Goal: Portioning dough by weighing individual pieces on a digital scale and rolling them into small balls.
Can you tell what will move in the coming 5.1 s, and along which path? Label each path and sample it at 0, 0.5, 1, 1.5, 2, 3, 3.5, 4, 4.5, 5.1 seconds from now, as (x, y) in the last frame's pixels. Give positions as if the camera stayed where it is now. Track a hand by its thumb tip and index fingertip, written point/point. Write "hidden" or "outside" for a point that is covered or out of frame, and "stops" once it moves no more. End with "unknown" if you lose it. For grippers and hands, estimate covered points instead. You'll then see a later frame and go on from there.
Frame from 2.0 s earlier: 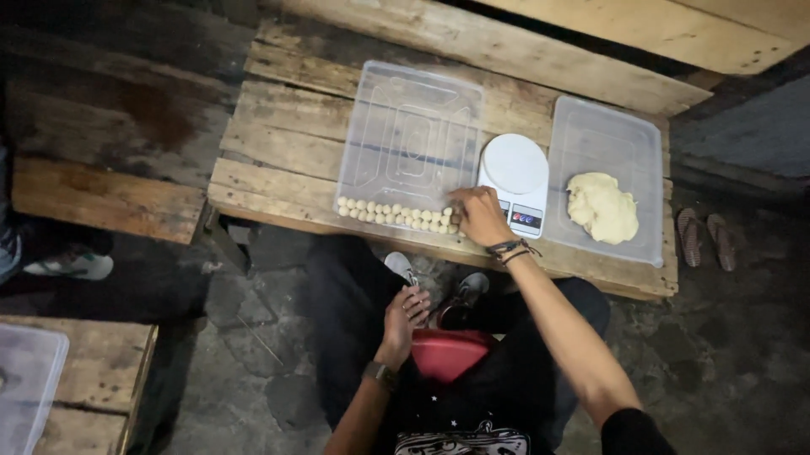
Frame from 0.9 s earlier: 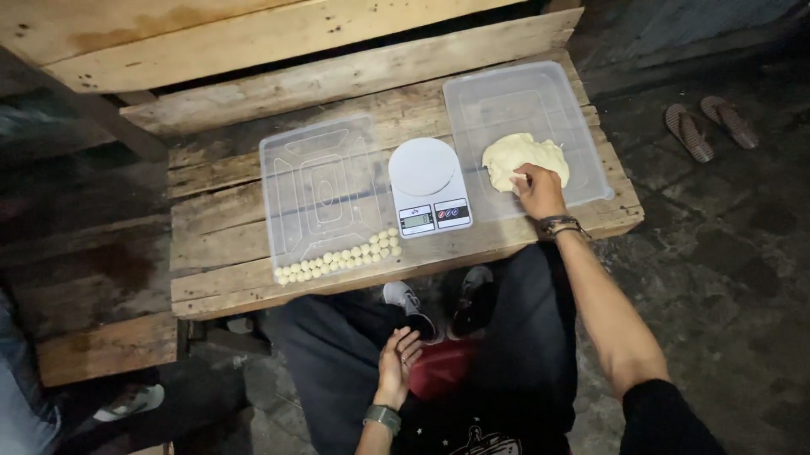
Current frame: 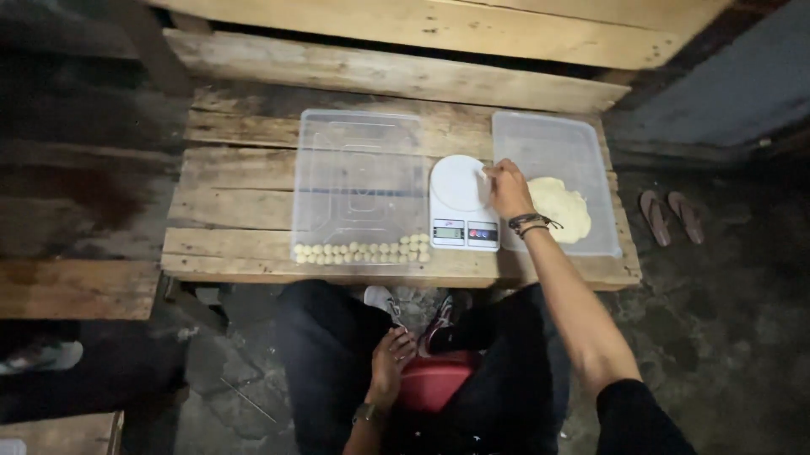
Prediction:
small piece of pale dough: (482, 174) (464, 187) (461, 184) (461, 184) (461, 184) (462, 185) (456, 255) (483, 269) (462, 275) (433, 287)
left hand: (393, 332)/(405, 329) (390, 329)/(402, 326) (392, 332)/(399, 329) (395, 332)/(401, 330) (394, 329)/(402, 328) (388, 328)/(402, 321) (460, 268)/(448, 249) (471, 268)/(484, 261) (458, 271)/(464, 247) (425, 284)/(430, 254)
right hand: (498, 185)/(483, 173) (472, 185)/(469, 181) (546, 226)/(542, 215) (563, 204)/(560, 211) (509, 192)/(503, 197) (465, 191)/(465, 189) (470, 261)/(469, 255) (497, 277)/(497, 270) (474, 297)/(483, 272) (429, 294)/(427, 285)

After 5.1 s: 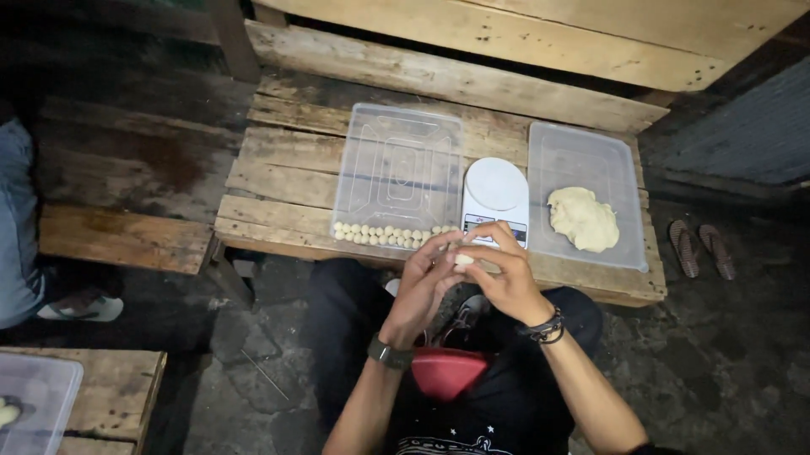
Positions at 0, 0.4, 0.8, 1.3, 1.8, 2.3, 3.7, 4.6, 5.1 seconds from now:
small piece of pale dough: (463, 259) (474, 259) (515, 263) (497, 260) (483, 265) (453, 255) (483, 268) (479, 261) (497, 261)
left hand: (457, 253)/(463, 230) (470, 256)/(462, 249) (499, 267)/(491, 248) (505, 260)/(491, 247) (472, 263)/(468, 240) (452, 253)/(432, 244) (471, 263)/(475, 250) (462, 266)/(456, 242) (489, 265)/(480, 251)
right hand: (459, 264)/(458, 255) (474, 266)/(472, 242) (518, 260)/(510, 260) (524, 274)/(519, 238) (486, 260)/(484, 264) (472, 260)/(456, 230) (491, 263)/(485, 260) (475, 259)/(474, 258) (519, 273)/(508, 254)

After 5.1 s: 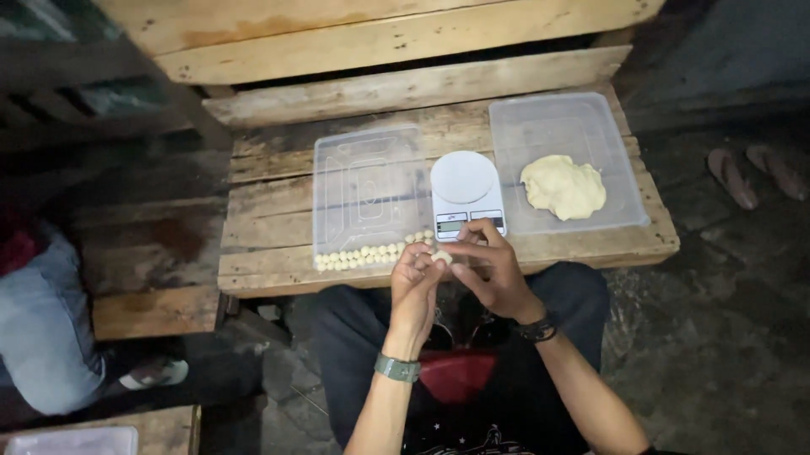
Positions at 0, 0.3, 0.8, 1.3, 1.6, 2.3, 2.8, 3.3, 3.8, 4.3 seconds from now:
small piece of pale dough: (442, 257) (436, 252) (420, 258) (399, 263) (397, 257) (409, 263) (418, 268) hidden hidden hidden
left hand: (440, 261)/(430, 249) (429, 250)/(437, 240) (418, 263)/(416, 258) (395, 262)/(395, 257) (388, 262)/(393, 245) (424, 255)/(432, 242) (408, 259)/(428, 246) (370, 265)/(405, 235) (356, 307)/(397, 252) (359, 283)/(402, 243)
right hand: (450, 265)/(440, 248) (466, 251)/(467, 252) (458, 247)/(459, 263) (422, 267)/(436, 269) (442, 262)/(438, 269) (465, 268)/(465, 273) (462, 263)/(463, 264) (367, 292)/(362, 241) (354, 369)/(339, 295) (389, 342)/(373, 305)

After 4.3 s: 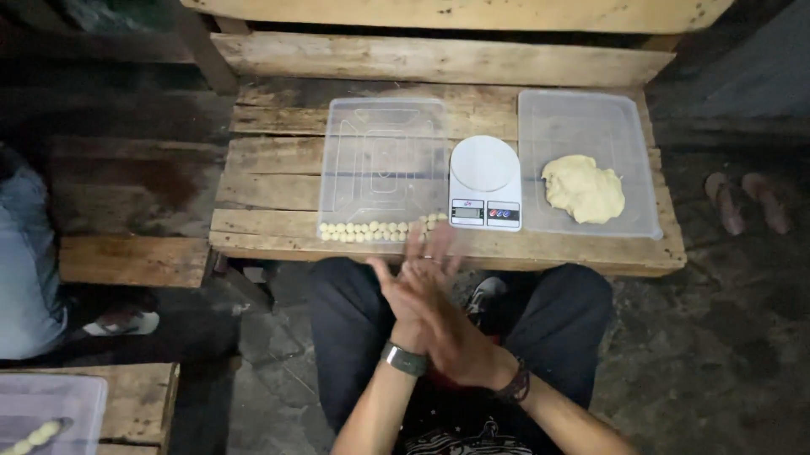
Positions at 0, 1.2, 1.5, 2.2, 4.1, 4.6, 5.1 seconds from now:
small piece of pale dough: hidden (478, 166) (480, 162) (480, 162) hidden hidden (400, 225)
left hand: (370, 258)/(421, 222) (430, 313)/(444, 304) (427, 309)/(439, 303) (434, 315)/(442, 314) (394, 277)/(453, 248) (355, 290)/(394, 256) (399, 297)/(408, 287)
right hand: (411, 325)/(396, 283) (484, 162)/(469, 156) (506, 137)/(497, 134) (520, 174)/(523, 158) (440, 341)/(448, 269) (405, 337)/(394, 317) (395, 219)/(402, 224)

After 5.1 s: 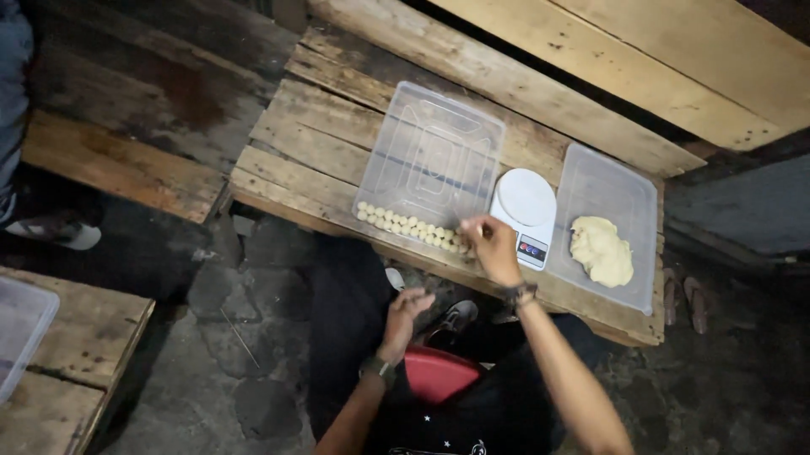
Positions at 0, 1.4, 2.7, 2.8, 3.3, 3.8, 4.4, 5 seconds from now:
left hand: (413, 297)/(424, 290) (414, 309)/(416, 306) (439, 300)/(443, 298) (458, 289)/(460, 288) (538, 228)/(541, 203) (564, 229)/(561, 218) (519, 184)/(521, 183) (537, 188)/(531, 191)
right hand: (458, 224)/(461, 230) (589, 262)/(591, 250) (530, 199)/(521, 191) (530, 200)/(523, 191) (601, 257)/(604, 249) (627, 242)/(624, 244) (569, 223)/(570, 214) (600, 269)/(603, 260)

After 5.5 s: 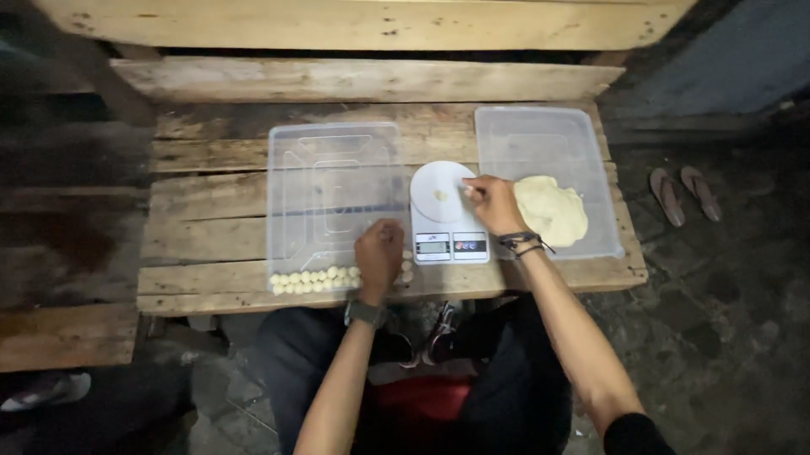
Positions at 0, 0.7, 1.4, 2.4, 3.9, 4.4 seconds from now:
small piece of pale dough: (440, 195) (440, 192) (445, 263) (409, 297) (444, 279) (438, 292)
left hand: (395, 227)/(399, 225) (368, 264)/(375, 259) (446, 263)/(445, 251) (403, 291)/(413, 267) (446, 283)/(439, 271) (421, 305)/(416, 271)
right hand: (467, 190)/(462, 183) (441, 197)/(441, 191) (469, 272)/(459, 253) (410, 314)/(394, 295) (483, 311)/(492, 268) (437, 298)/(428, 294)

